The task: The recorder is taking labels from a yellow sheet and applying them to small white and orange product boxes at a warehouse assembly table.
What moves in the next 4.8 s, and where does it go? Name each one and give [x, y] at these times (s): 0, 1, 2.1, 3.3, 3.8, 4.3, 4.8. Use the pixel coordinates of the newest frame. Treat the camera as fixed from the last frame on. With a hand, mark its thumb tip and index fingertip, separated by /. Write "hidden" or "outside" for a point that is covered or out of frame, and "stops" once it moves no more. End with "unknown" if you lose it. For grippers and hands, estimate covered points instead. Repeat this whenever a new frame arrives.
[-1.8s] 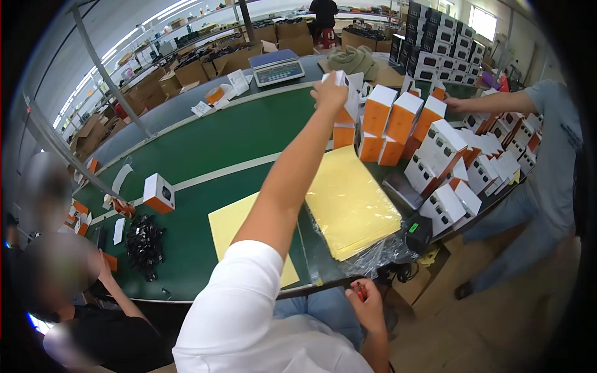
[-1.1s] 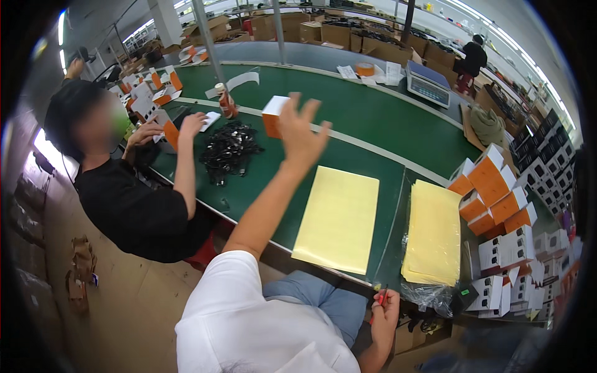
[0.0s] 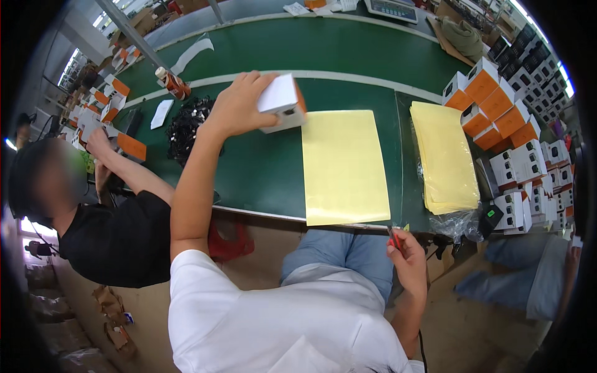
red utility knife: [395, 240] [348, 207] [350, 209] [392, 198] [381, 194] [376, 218] [368, 207]
white and orange box: [282, 104] [342, 116] [342, 116] [347, 189] [339, 200] [335, 204] [335, 205]
left hand: [274, 118]/[275, 74] [330, 219]/[350, 190] [330, 224]/[352, 189] [329, 194]/[335, 173] [326, 205]/[333, 183] [321, 210]/[327, 186] [320, 213]/[326, 192]
right hand: [389, 247]/[391, 231] [350, 209]/[350, 204] [337, 211]/[347, 205] [368, 198]/[383, 195] [364, 194]/[380, 188] [352, 205]/[356, 198] [349, 210]/[355, 195]

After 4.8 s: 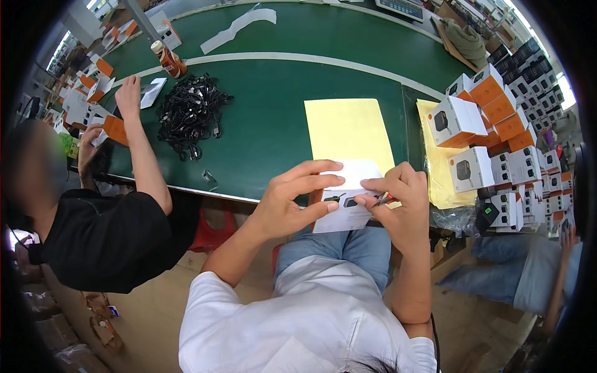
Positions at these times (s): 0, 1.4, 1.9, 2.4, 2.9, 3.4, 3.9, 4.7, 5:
red utility knife: [382, 200] [365, 197] [369, 199] [413, 211] [409, 215] [397, 209] [408, 208] [418, 264] [428, 260]
white and orange box: [345, 196] [272, 118] [272, 118] [275, 116] [326, 177] [335, 192] [334, 194] [528, 198] [529, 199]
left hand: [334, 204]/[342, 182] [343, 210]/[359, 176] [343, 217]/[359, 175] [285, 132]/[277, 99] [296, 165]/[312, 153] [311, 178]/[320, 160] [316, 179]/[328, 164] [530, 199]/[535, 180] [456, 154]/[485, 163]
right hand: [362, 202]/[370, 187] [364, 198]/[362, 193] [358, 201]/[364, 196] [398, 209]/[406, 205] [389, 215]/[398, 208] [378, 207]/[394, 201] [391, 206]/[403, 207] [412, 259]/[414, 258] [423, 257]/[425, 254]

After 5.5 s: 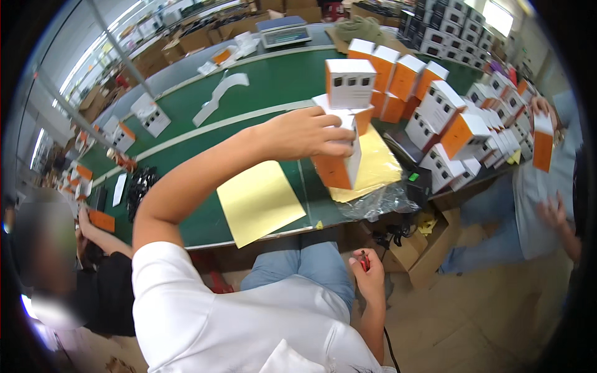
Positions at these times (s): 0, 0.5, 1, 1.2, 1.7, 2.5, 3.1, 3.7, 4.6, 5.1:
red utility knife: [364, 262] [318, 234] [280, 192] [272, 182] [253, 181] [256, 159] [298, 189] [286, 209] [289, 213] [302, 200]
white and orange box: [337, 154] [225, 191] [228, 188] [227, 190] [226, 185] [226, 184] [190, 174] [185, 176] stops
left hand: [323, 143]/[349, 150] [209, 202]/[224, 200] [232, 195]/[228, 180] [232, 198]/[228, 181] [228, 201]/[229, 182] [231, 202]/[227, 188] [195, 189]/[195, 174] [277, 232]/[280, 198] [277, 233]/[280, 199] [234, 195]/[218, 178]
right hand: [350, 260]/[355, 254] [304, 239]/[306, 230] [265, 192]/[268, 181] [262, 173]/[262, 160] [259, 180]/[251, 174] [251, 170]/[247, 172] [298, 190]/[293, 186] [290, 210]/[286, 206] [281, 218]/[285, 210] [289, 207]/[296, 203]

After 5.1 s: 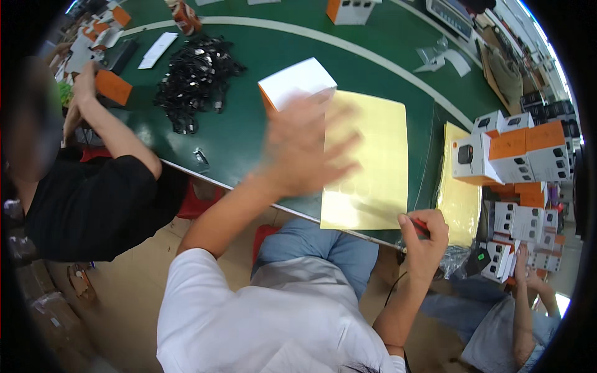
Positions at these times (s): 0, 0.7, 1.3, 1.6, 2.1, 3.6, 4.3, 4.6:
red utility knife: [419, 224] [409, 213] [401, 204] [421, 193] [387, 228] [395, 207] [402, 215] [432, 237]
white and orange box: [297, 89] [347, 191] [342, 215] [341, 223] [345, 229] [308, 122] stops
left hand: [352, 165]/[354, 135] [334, 198]/[355, 173] [334, 216]/[356, 179] [335, 223]/[353, 184] [340, 228]/[358, 190] [369, 224]/[393, 186] [369, 222]/[393, 184] [352, 154]/[361, 99]
right hand: [400, 219]/[410, 221] [384, 206]/[401, 206] [379, 200]/[404, 198] [390, 204]/[426, 183] [362, 214]/[368, 209] [397, 207]/[395, 203] [388, 211]/[398, 213] [417, 228]/[425, 229]

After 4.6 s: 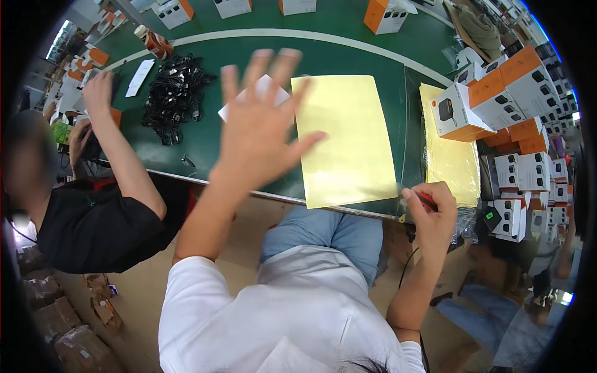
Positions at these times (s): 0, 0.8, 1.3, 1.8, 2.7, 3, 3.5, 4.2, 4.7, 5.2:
red utility knife: [425, 200] [384, 205] [372, 201] [380, 199] [421, 256] [417, 272] [457, 319] [431, 165] [452, 220] [414, 193]
white and orange box: [254, 101] [314, 182] [317, 187] [326, 200] [540, 205] [535, 196] [532, 203] stops
left hand: [318, 130]/[312, 77] [275, 154]/[290, 126] [281, 157]/[297, 136] [290, 169]/[319, 154] [532, 219]/[548, 195] [535, 213]/[547, 195] [322, 231]/[324, 230] [347, 233]/[349, 234] [336, 210]/[338, 210] [334, 205]/[348, 181]
right hand: [407, 194]/[415, 193] [359, 203]/[371, 198] [349, 208]/[377, 205] [342, 211]/[371, 199] [419, 248]/[420, 248] [413, 265]/[417, 261] [472, 326]/[479, 324] [419, 181]/[411, 162] [440, 232]/[444, 199] [406, 199]/[408, 187]

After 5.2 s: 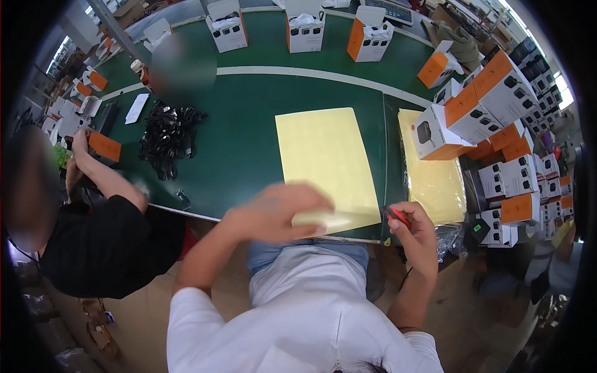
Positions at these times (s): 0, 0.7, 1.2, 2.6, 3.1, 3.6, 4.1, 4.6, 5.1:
red utility knife: [397, 216] [375, 217] [359, 185] [318, 67] [470, 127] [470, 135] [366, 70] [367, 136] [343, 210]
white and orange box: [505, 86] [505, 86] [505, 86] [244, 84] [231, 84] stops
white and orange box: [472, 116] [472, 116] [472, 116] [316, 84] [266, 84] stops
white and orange box: [437, 134] [437, 134] [437, 134] [437, 134] [437, 134] [437, 130] [328, 50] [240, 141] [243, 149]
white and orange box: [460, 145] [460, 145] [460, 145] [460, 145] [462, 130] [458, 130] [345, 80] [328, 73] [328, 73]
left hand: [320, 233]/[332, 210] [331, 87]/[327, 85] [477, 103]/[476, 73] [251, 104]/[224, 81] [288, 123]/[277, 100] [432, 149]/[438, 108] [334, 82]/[327, 41] [274, 172]/[232, 126] [266, 167]/[240, 126]
right hand: [391, 222]/[391, 212] [379, 203]/[375, 195] [354, 197]/[361, 175] [340, 92]/[320, 59] [459, 124]/[462, 116] [454, 135]/[457, 134] [349, 70]/[355, 77] [355, 137]/[354, 127] [350, 212]/[344, 194]

